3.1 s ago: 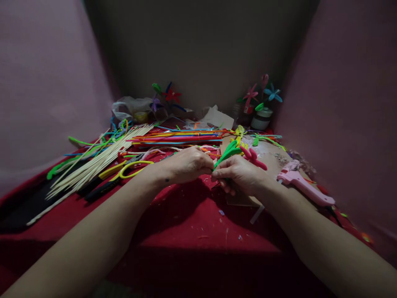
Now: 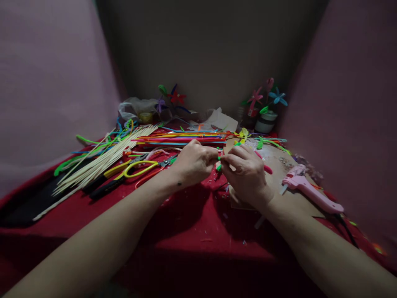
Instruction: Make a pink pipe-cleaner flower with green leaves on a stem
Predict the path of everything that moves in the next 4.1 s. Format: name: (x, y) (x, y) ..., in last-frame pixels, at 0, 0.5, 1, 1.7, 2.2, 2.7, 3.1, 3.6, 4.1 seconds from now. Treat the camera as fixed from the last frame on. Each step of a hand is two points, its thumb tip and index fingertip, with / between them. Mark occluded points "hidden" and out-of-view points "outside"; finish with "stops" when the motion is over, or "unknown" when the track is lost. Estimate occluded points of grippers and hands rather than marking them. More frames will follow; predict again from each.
green pipe-cleaner leaf: (220, 158) (178, 151) (210, 136) (206, 152) (212, 145) (207, 133) (209, 147) (210, 151) (212, 146)
left hand: (215, 160)/(212, 169) (212, 172)/(209, 182) (220, 145)/(215, 154) (209, 139)/(201, 146) (213, 138)/(210, 147) (222, 151)/(218, 158) (212, 139)/(204, 139) (210, 140)/(206, 139) (219, 148)/(212, 155)
right hand: (224, 160)/(222, 167) (217, 175)/(219, 182) (223, 156)/(223, 166) (214, 172)/(216, 179) (217, 165)/(220, 174) (218, 163)/(216, 172) (217, 170)/(218, 179) (217, 171)/(220, 181) (217, 168)/(220, 177)

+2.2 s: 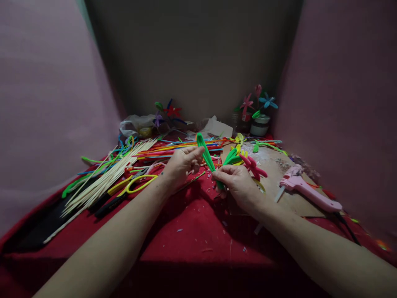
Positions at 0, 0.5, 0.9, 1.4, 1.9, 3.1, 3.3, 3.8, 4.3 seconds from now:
green pipe-cleaner leaf: (207, 155) (200, 145) (203, 158) (205, 161) (206, 156) (208, 164) (209, 163) (210, 165) (211, 166)
left hand: (206, 149)/(205, 157) (215, 160)/(213, 167) (205, 150)/(198, 150) (204, 151)/(200, 150) (213, 158)/(207, 165) (209, 157)/(203, 161) (207, 158)/(204, 159) (206, 166)/(208, 164) (209, 165)/(207, 164)

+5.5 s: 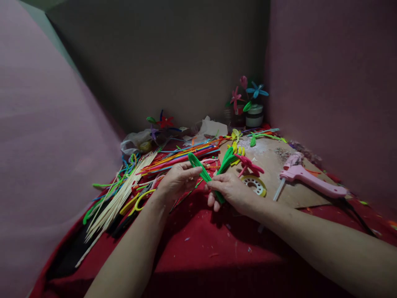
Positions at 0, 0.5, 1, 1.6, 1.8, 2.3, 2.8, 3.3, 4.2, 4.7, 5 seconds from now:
green pipe-cleaner leaf: (201, 169) (203, 172) (209, 194) (203, 194) (203, 193) (212, 172) (214, 173) (213, 175) (212, 161) (234, 170) (225, 161)
pink pipe-cleaner flower on stem: (249, 166) (249, 166) (249, 166) (249, 166) (249, 166) (249, 166) (249, 166) (249, 166) (249, 166) (251, 167) (247, 153)
yellow tape roll with white core: (254, 186) (254, 186) (254, 186) (254, 186) (254, 186) hidden hidden hidden (243, 194) (247, 194) (238, 182)
left hand: (203, 170)/(204, 170) (202, 169)/(199, 172) (214, 182)/(216, 181) (212, 180)/(215, 184) (212, 178)/(215, 182) (213, 179)/(212, 185) (211, 178)/(213, 177) (215, 180)/(209, 190) (220, 175)/(218, 179) (233, 189)/(230, 189) (232, 183)/(230, 180)
right hand: (207, 187)/(208, 194) (205, 187)/(203, 192) (214, 168)/(211, 170) (215, 171)/(213, 172) (216, 170)/(214, 172) (216, 165)/(217, 167) (221, 168)/(219, 171) (219, 167)/(216, 172) (249, 183)/(249, 187) (256, 188)/(249, 190) (244, 182)/(238, 172)

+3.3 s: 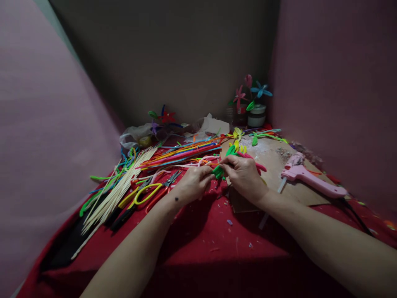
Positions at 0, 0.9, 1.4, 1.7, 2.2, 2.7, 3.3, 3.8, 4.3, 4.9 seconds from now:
green pipe-cleaner leaf: (216, 171) (216, 157) (236, 167) (229, 158) (215, 150) (201, 146) (206, 148) stops
pink pipe-cleaner flower on stem: (253, 161) (253, 161) (253, 165) (250, 151) (237, 140) (224, 136) (231, 138) (234, 138) (239, 140) (240, 138)
yellow tape roll with white core: hidden (247, 189) (251, 190) (243, 178) (230, 171) (226, 168) (232, 167) (229, 167) (229, 166) hidden
left hand: (217, 176)/(212, 186) (224, 171)/(221, 175) (235, 186)/(231, 186) (236, 179)/(233, 177) (226, 172)/(222, 172) (217, 163)/(212, 166) (220, 166)/(217, 169) (221, 170)/(220, 171) (223, 172)/(221, 173) (224, 171)/(224, 173)
right hand: (222, 164)/(219, 168) (252, 180)/(251, 185) (259, 185)/(251, 187) (247, 179)/(242, 169) (228, 165)/(221, 161) (219, 156)/(217, 159) (226, 159)/(225, 156) (227, 160)/(224, 156) (227, 160)/(222, 157) (228, 160)/(226, 155)

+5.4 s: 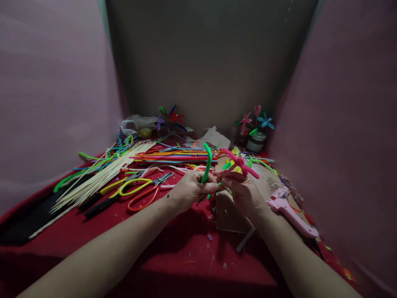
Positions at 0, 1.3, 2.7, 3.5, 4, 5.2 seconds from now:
green pipe-cleaner leaf: (209, 161) (212, 164) (206, 165) (206, 168) (203, 158) (227, 159)
pink pipe-cleaner flower on stem: (239, 163) (239, 160) (247, 170) (247, 166) (243, 163) (234, 171)
left hand: (221, 187)/(214, 192) (220, 189)/(217, 190) (223, 199)/(223, 201) (222, 198)/(223, 203) (211, 177)/(212, 175) (217, 181)/(215, 179)
right hand: (222, 180)/(220, 175) (224, 180)/(227, 175) (228, 192)/(226, 186) (227, 189)/(226, 184) (225, 180)/(224, 176) (220, 181)/(220, 177)

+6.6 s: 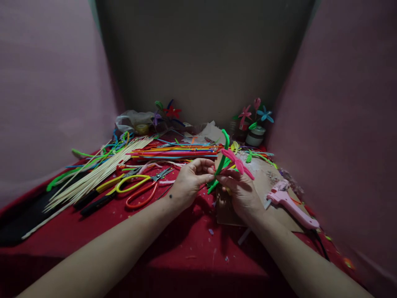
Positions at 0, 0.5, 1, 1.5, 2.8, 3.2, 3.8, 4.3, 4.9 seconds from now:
green pipe-cleaner leaf: (225, 151) (230, 151) (222, 153) (227, 157) (229, 158) (235, 154) (251, 166) (249, 162) (238, 148)
pink pipe-cleaner flower on stem: (236, 163) (240, 164) (235, 157) (240, 157) (235, 159) (233, 153) (232, 158) (234, 155) (243, 156)
left hand: (217, 177)/(215, 165) (216, 177)/(219, 182) (216, 176)/(219, 186) (220, 176)/(222, 182) (212, 184)/(221, 181) (220, 175)/(224, 177) (218, 187)/(216, 195) (217, 180)/(219, 186) (222, 177)/(223, 187)

